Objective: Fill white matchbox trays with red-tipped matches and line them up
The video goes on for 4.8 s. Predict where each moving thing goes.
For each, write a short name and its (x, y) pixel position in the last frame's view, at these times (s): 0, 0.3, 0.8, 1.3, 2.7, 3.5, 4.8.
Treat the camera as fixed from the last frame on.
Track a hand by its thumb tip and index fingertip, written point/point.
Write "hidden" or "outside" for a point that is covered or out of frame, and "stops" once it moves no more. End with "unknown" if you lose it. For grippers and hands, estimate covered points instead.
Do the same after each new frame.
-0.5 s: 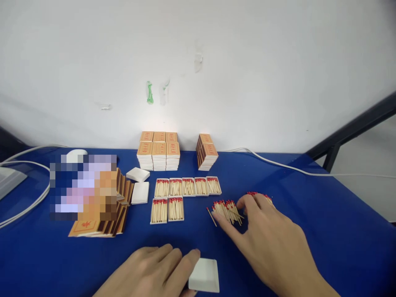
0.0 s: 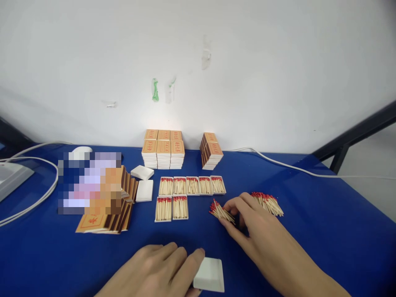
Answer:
white matchbox tray: hidden hidden (208, 273) (208, 272) (206, 262) (207, 261) (203, 253)
bunch of red-tipped matches: (222, 213) (221, 221) (220, 230) (220, 231) (202, 260) (206, 260) (201, 253)
right hand: (222, 214)/(227, 220) (227, 219)/(223, 227) (221, 236)/(222, 235) (223, 230)/(217, 238) (216, 254)/(209, 269) (207, 262)/(204, 266) (225, 229)/(227, 234)

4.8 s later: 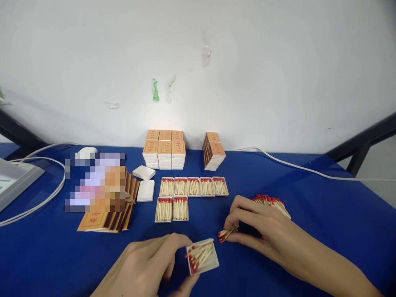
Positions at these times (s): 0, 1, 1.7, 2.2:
white matchbox tray: (202, 257) (203, 252) (204, 248) (202, 245)
bunch of red-tipped matches: (200, 257) (201, 252) (202, 250) (201, 246)
small bunch of red-tipped matches: (226, 234) (216, 241) (203, 243) (201, 240)
left hand: (187, 269)/(193, 256) (195, 258)/(194, 242) (186, 261)/(196, 237) (189, 255)/(205, 248)
right hand: (225, 233)/(228, 238) (218, 239)/(222, 245) (210, 257)/(208, 256) (207, 249)/(207, 258)

